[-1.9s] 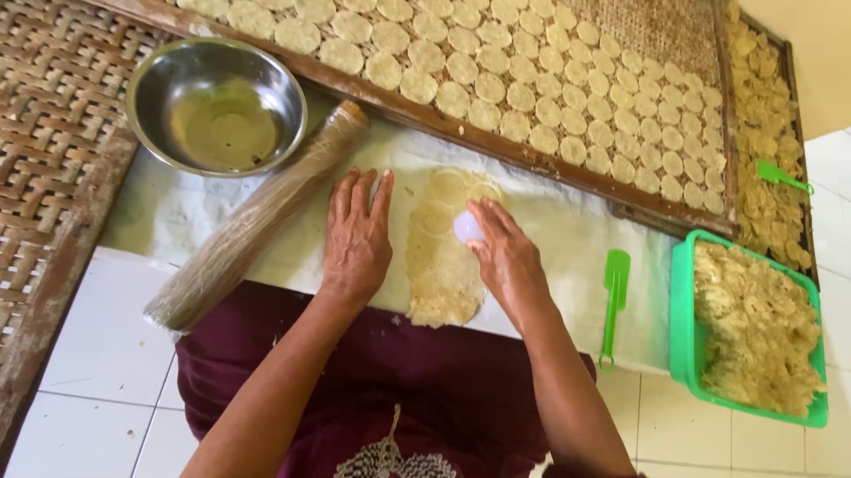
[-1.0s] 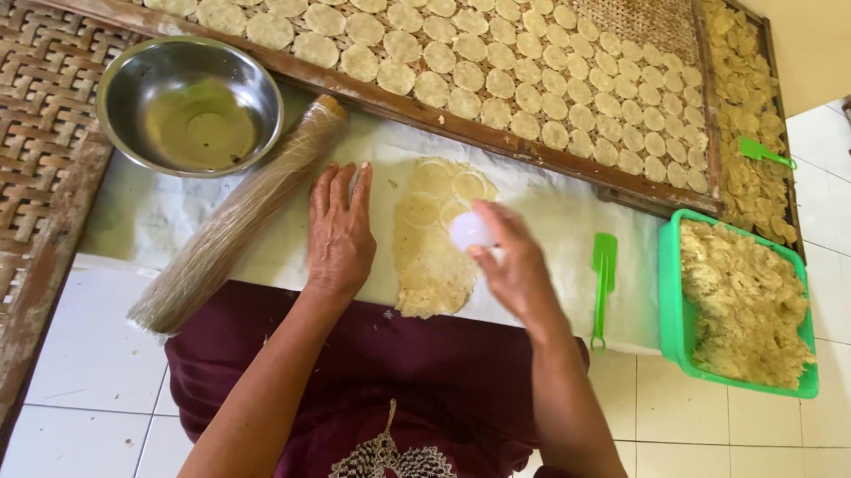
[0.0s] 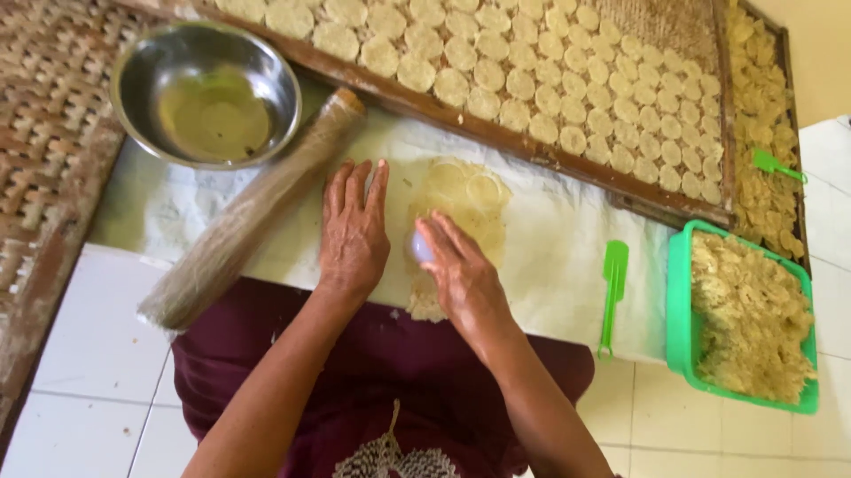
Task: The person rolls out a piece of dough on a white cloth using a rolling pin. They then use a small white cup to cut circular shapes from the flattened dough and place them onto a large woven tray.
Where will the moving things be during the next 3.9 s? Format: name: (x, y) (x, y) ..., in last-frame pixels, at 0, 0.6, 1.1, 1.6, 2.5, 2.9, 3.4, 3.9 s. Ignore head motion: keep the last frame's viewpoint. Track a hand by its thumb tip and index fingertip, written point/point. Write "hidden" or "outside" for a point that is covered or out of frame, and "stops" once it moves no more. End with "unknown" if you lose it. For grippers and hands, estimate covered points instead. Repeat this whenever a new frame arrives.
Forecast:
small white cup: (425, 246) (427, 247) (479, 253) (458, 257) (459, 261) (489, 251) (557, 252) (556, 252)
left hand: (369, 214)/(381, 165) (372, 220)/(383, 172) (369, 217)/(380, 169) (368, 215)/(379, 168) (365, 220)/(381, 173) (364, 218)/(379, 172) (359, 217)/(377, 173) (370, 204)/(395, 175)
right hand: (426, 261)/(421, 221) (423, 269)/(419, 225) (478, 270)/(485, 228) (457, 274)/(456, 232) (457, 278)/(459, 238) (488, 268)/(504, 230) (553, 269)/(567, 229) (583, 270)/(591, 236)

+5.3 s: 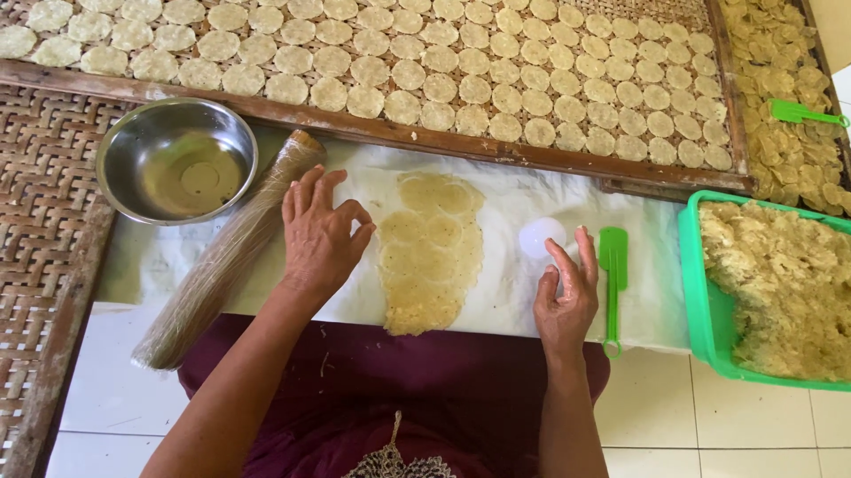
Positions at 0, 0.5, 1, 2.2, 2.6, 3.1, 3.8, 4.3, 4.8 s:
left hand: (369, 230)/(362, 224) (368, 234)/(373, 226) (369, 249)/(365, 244) (374, 236)/(369, 234) (354, 240)/(346, 223) (368, 236)/(367, 234) (360, 272)/(365, 264) (387, 309)/(375, 304) (379, 292)/(373, 292)

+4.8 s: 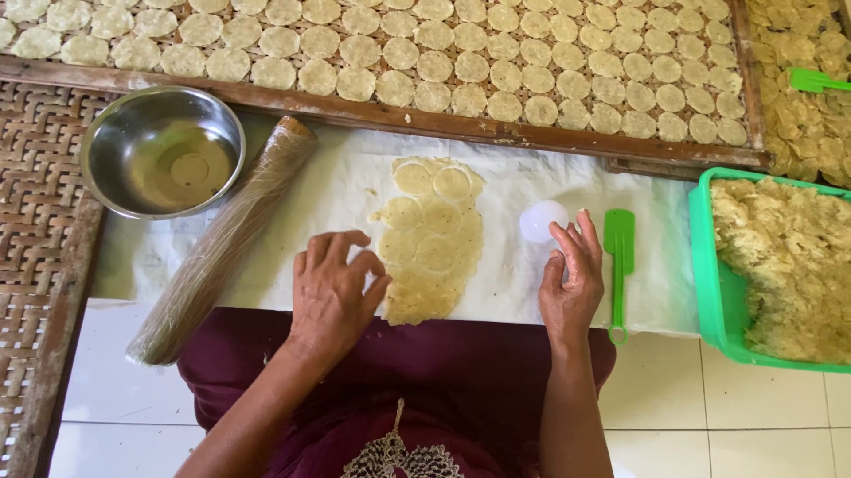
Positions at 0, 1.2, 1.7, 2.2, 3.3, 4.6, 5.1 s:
yellow dough trimming: hidden hidden hidden hidden (455, 160) (488, 158) (494, 187)
left hand: (381, 275)/(374, 275) (390, 291)/(419, 284) (409, 311)/(398, 308) (347, 242)/(352, 224) (355, 240)/(358, 219) (358, 241)/(363, 224) (355, 243)/(363, 226)
right hand: (558, 252)/(550, 226) (559, 249)/(552, 223) (561, 252)/(553, 227) (512, 201)/(471, 181) (466, 157)/(448, 156) (510, 152)/(506, 152) (502, 194)/(507, 187)

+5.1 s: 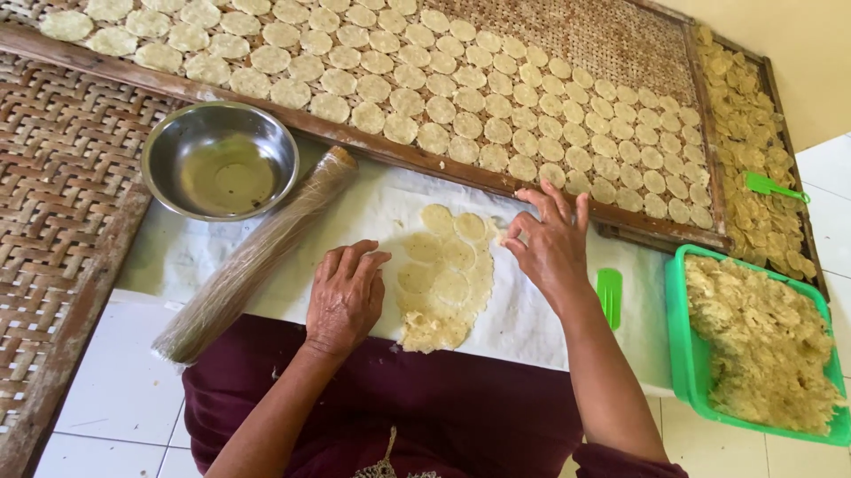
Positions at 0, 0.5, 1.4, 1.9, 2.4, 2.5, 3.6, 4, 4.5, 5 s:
yellow dough trimming: (501, 236) (491, 235) (486, 255) (488, 292) (479, 284) (479, 281) (458, 318) (492, 302) stops
right hand: (508, 243)/(514, 238) (502, 228)/(499, 225) (490, 258)/(492, 241) (505, 318)/(501, 303) (490, 294)/(490, 288) (487, 290)/(491, 267) (481, 329)/(476, 326) (529, 315)/(511, 307) (474, 320)/(471, 307) (496, 321)/(483, 314)

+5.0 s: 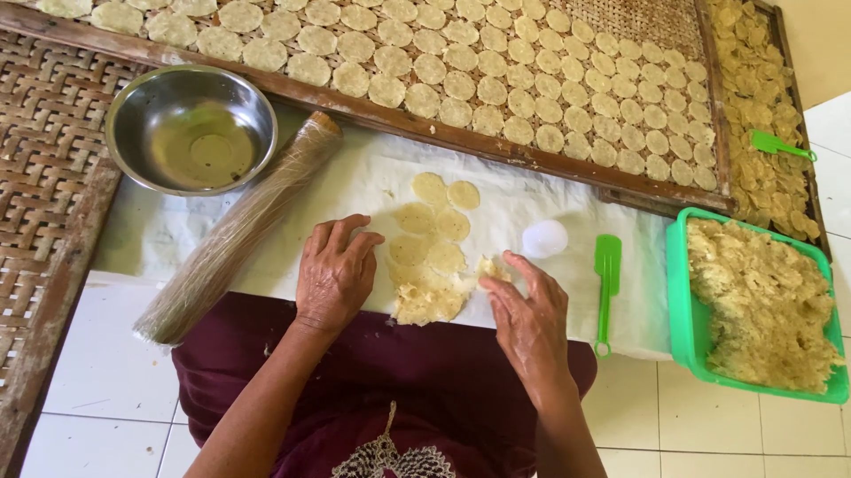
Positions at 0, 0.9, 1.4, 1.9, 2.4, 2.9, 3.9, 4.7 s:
yellow dough trimming: (485, 271) (436, 282) stops
right hand: (494, 291)/(480, 284) (445, 314)/(444, 285) (481, 307)/(460, 283) (556, 210)/(566, 218) (551, 196)/(537, 161) (316, 142)/(270, 135) (493, 171)/(492, 165) (463, 209)/(436, 207)

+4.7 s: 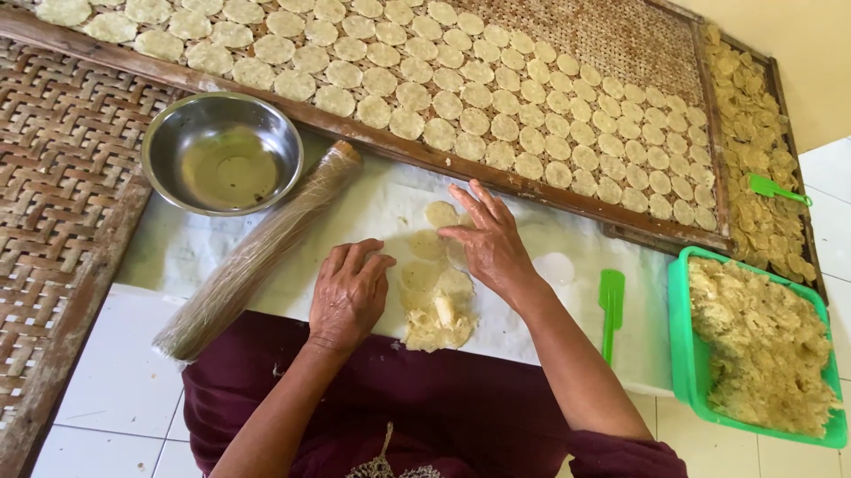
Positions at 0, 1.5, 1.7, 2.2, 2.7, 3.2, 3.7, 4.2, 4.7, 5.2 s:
right hand: (468, 238)/(442, 235) (465, 241)/(460, 232) (477, 222)/(470, 220) (513, 240)/(492, 242) (471, 334)/(462, 314) (474, 292)/(446, 274) (471, 276)/(443, 265) (468, 275)/(443, 267) (473, 267)/(454, 254) (443, 252)/(441, 253)

